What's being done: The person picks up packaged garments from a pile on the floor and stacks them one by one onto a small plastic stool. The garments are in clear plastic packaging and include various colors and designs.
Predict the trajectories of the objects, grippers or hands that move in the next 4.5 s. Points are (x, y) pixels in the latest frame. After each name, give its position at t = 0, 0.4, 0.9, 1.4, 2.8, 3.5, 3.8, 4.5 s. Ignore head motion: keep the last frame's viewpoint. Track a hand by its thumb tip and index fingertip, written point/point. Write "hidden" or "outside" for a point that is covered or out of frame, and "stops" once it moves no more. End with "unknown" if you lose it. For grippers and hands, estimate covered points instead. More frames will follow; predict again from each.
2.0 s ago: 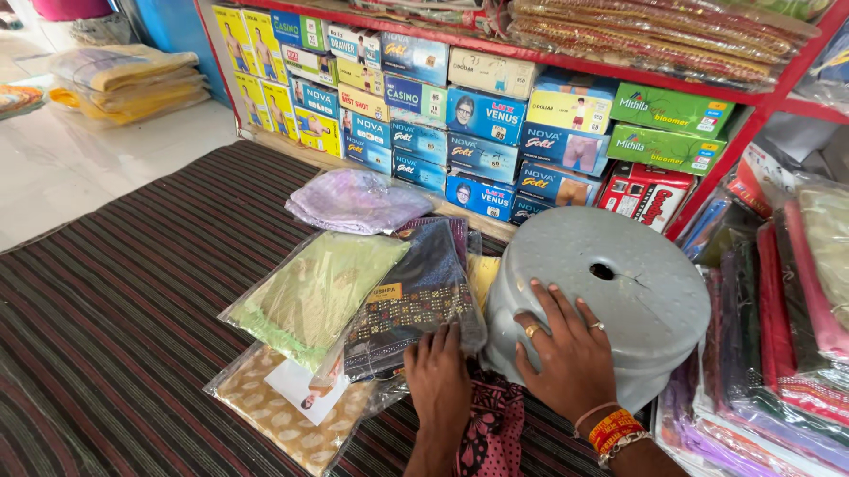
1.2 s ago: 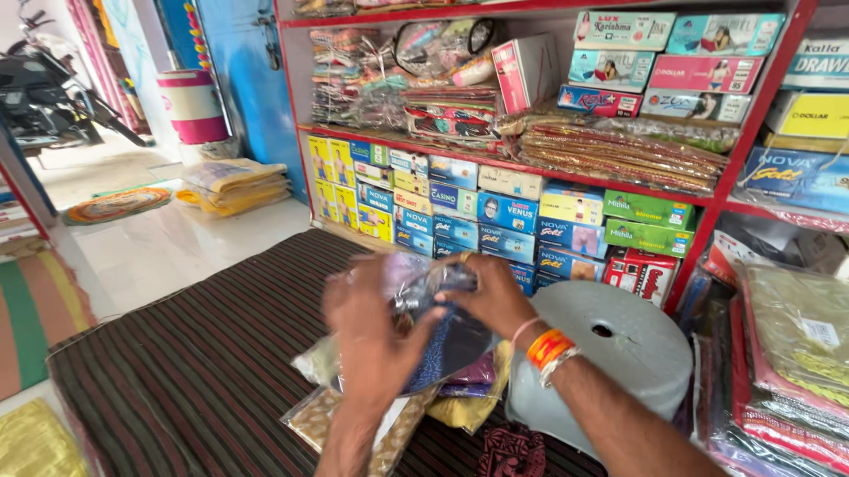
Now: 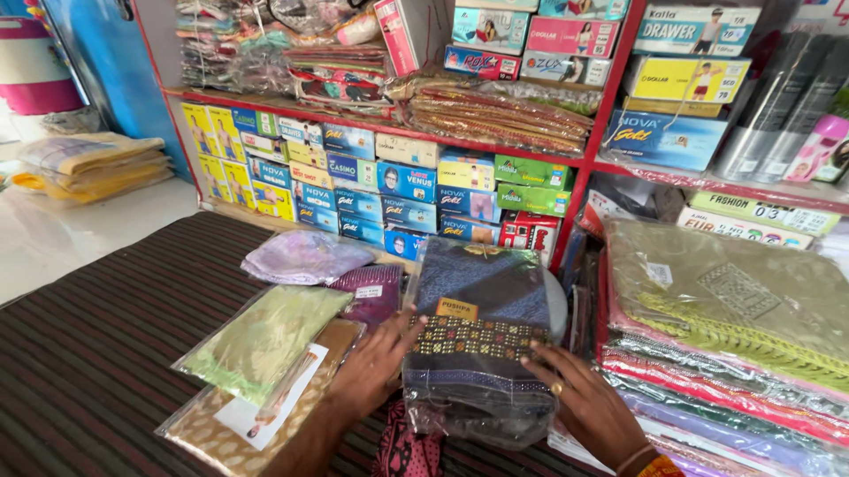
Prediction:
navy patterned garment in clear plastic: (478, 325) (484, 314) (488, 297) (497, 281) (496, 290) stops
left hand: (388, 377)/(416, 317) (429, 390)/(439, 339) (439, 402)/(445, 334) (431, 319)/(449, 288) (427, 312)/(428, 322) (425, 322)/(418, 329) (471, 360)/(479, 321) (439, 348)/(454, 327)
right hand: (562, 405)/(530, 360) (545, 402)/(516, 374) (546, 333)/(539, 307) (537, 341)/(534, 316) (563, 341)/(565, 331) (537, 361)/(488, 318) (530, 357)/(494, 318) (554, 379)/(500, 326)

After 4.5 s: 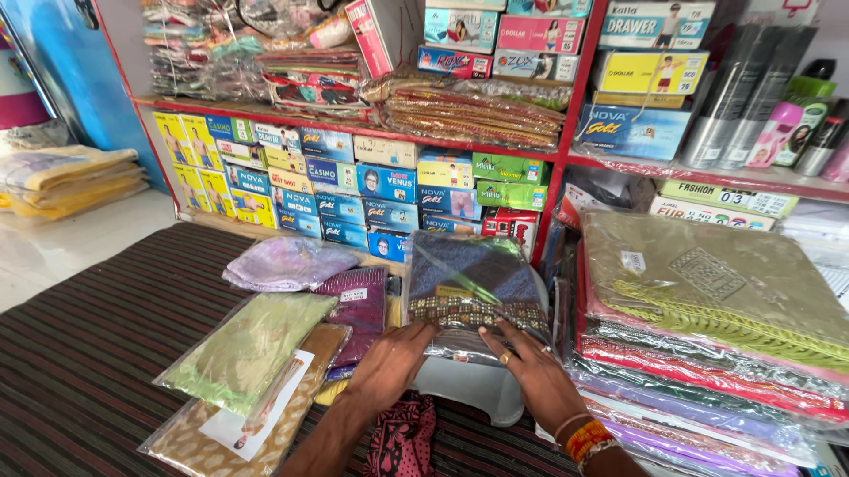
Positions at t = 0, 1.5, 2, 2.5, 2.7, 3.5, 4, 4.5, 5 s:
navy patterned garment in clear plastic: (475, 291) (527, 327) (664, 254) (656, 294) (649, 292) (647, 301) (652, 305) stops
left hand: (420, 352)/(434, 331) (412, 345)/(426, 349) (572, 243)/(562, 224) (599, 267)/(587, 254) (606, 269)/(584, 246) (703, 265)/(657, 231) (694, 268)/(650, 234) stops
right hand: (534, 376)/(479, 327) (662, 303)/(640, 296) outside (808, 287)/(836, 267) (798, 284)/(821, 255) (771, 300)/(758, 269) (761, 297)/(740, 276) stops

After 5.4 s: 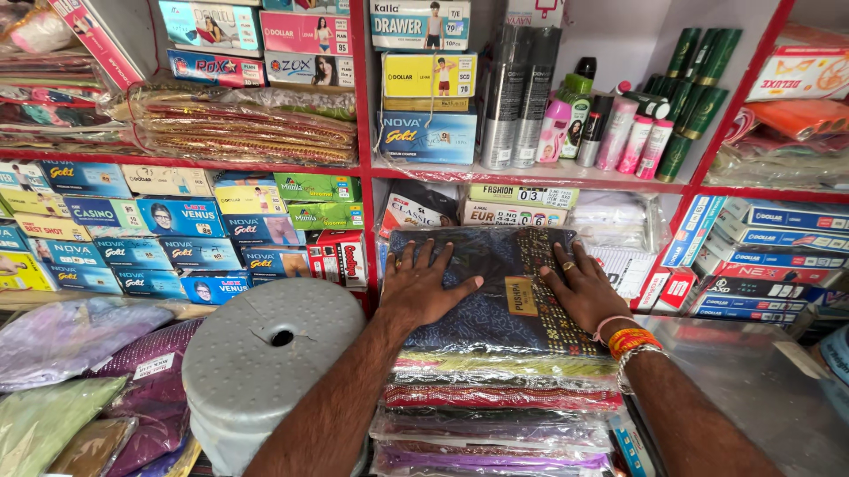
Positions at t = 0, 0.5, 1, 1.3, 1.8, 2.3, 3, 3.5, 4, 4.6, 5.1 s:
navy patterned garment in clear plastic: (494, 291) (496, 281) (503, 268) (510, 264) stops
magenta embroidered garment in clear plastic: (153, 392) (153, 392) (153, 392) (153, 392) (153, 392) (153, 392) (153, 392) (149, 395) (132, 388) (62, 425) (263, 345)
left hand: (480, 284)/(446, 245) (477, 281)/(446, 246) (461, 324)/(427, 279) (395, 370)/(368, 310) (261, 395)/(259, 360) (232, 445)/(221, 391) outside/(114, 456) (164, 454)/(129, 426) (63, 424)/(67, 429) outside (300, 385)/(304, 352)
right hand: (552, 290)/(538, 264) (557, 273)/(581, 235) (520, 326)/(544, 275) (419, 386)/(440, 320) (262, 452)/(280, 372) (255, 463)/(268, 400) outside/(169, 407) (182, 441)/(176, 414) (178, 455)/(169, 417) outside/(52, 407) (208, 435)/(201, 434)

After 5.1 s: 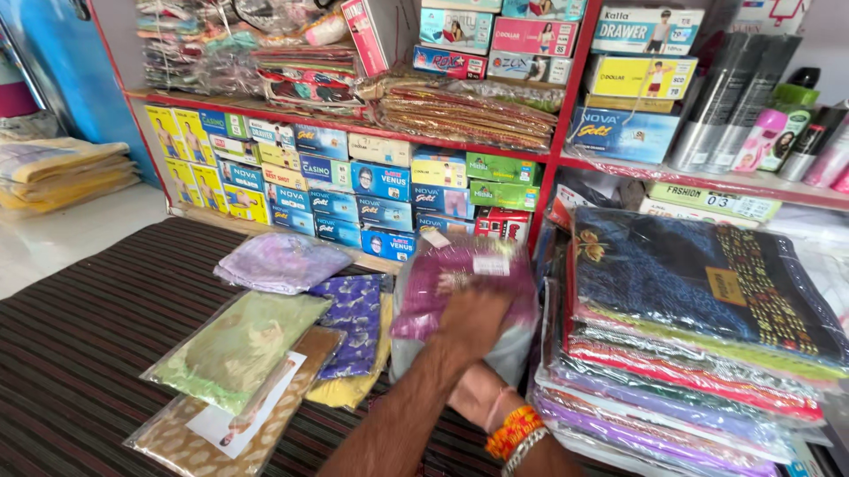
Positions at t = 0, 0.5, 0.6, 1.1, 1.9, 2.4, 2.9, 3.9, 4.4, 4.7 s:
magenta embroidered garment in clear plastic: (467, 289) (468, 299) (468, 299) (461, 301) (462, 322) (462, 326) (459, 332) (459, 325) stops
pink and black patterned cloth: (391, 439) (391, 439) (397, 447) (319, 361) (454, 282) (448, 246) (439, 286) (433, 284) (407, 284) (428, 319)
left hand: (515, 320)/(516, 296) (371, 343)/(359, 344) (407, 398)/(391, 392) (294, 341)/(315, 337) (487, 309)/(467, 273) (475, 258)/(467, 239) (458, 306)/(449, 284) (456, 306)/(447, 281) (419, 286)/(412, 268) (452, 337)/(441, 312)
right hand: (432, 344)/(420, 345) (437, 388)/(432, 384) (427, 394)/(423, 388) (452, 367)/(445, 306) (488, 265)/(491, 244) (482, 283)/(493, 260) (478, 283)/(492, 262) (467, 284)/(483, 259) (456, 285)/(482, 260) (457, 286)/(481, 260)

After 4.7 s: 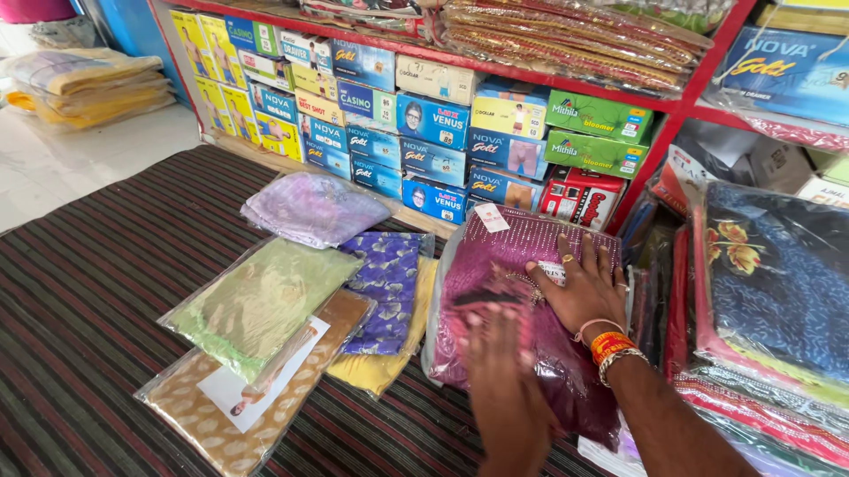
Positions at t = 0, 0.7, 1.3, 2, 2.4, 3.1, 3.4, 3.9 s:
magenta embroidered garment in clear plastic: (531, 318) (520, 318) (524, 318) (523, 310) (526, 310) (526, 321) (528, 339) (535, 184)
pink and black patterned cloth: (488, 311) (553, 223) (535, 277) (574, 330) (548, 337) outside (399, 414) (402, 381)
left hand: (525, 351)/(510, 310) (577, 228)/(575, 217) (538, 247)/(529, 232) (579, 382)/(589, 336) (582, 383)/(573, 342) (476, 450)/(496, 410) (369, 376)/(399, 372) (367, 357)/(404, 340)
right hand: (530, 268)/(564, 234) (595, 263)/(633, 227) (625, 281)/(625, 253) (617, 284)/(609, 255) (621, 287)/(609, 257) (592, 313)/(602, 291) (523, 416)/(485, 344) (628, 132)/(631, 122)

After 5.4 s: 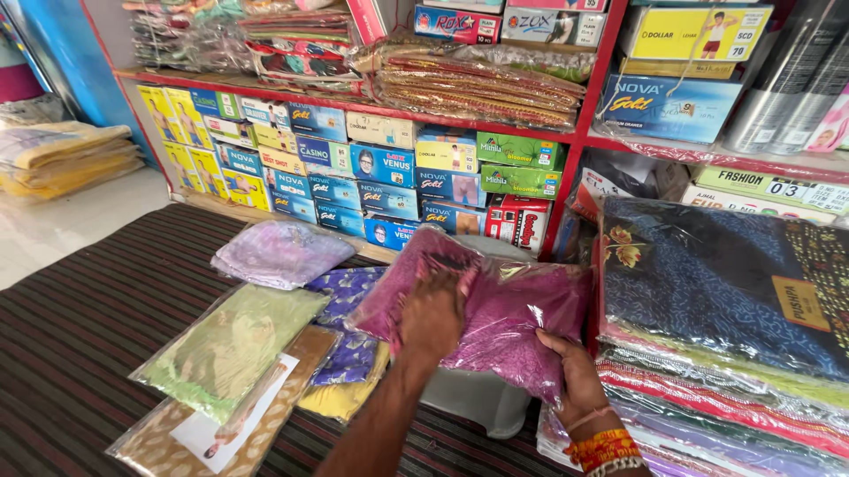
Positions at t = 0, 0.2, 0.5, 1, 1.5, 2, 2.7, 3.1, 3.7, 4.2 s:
magenta embroidered garment in clear plastic: (478, 311) (464, 307) (465, 309) (466, 307) (457, 324) (454, 323) (440, 368) (494, 364) (782, 252) (752, 277)
pink and black patterned cloth: (444, 276) (489, 331) (411, 354) (348, 432) stops
left hand: (460, 286)/(456, 274) (490, 363)/(490, 342) (374, 363)/(394, 376) (402, 397)/(372, 346) (316, 379)/(305, 321) (339, 335)/(353, 303) (313, 322)/(327, 315) (364, 305)/(384, 308) (639, 197)/(610, 185) (632, 238)/(600, 215)
right hand: (540, 331)/(531, 328) (533, 334)/(523, 332) (528, 329)/(521, 327) (533, 326)/(526, 330) (559, 384)/(559, 363) (501, 401)/(505, 342) (575, 273)/(540, 282) (659, 352)/(618, 335) outside outside

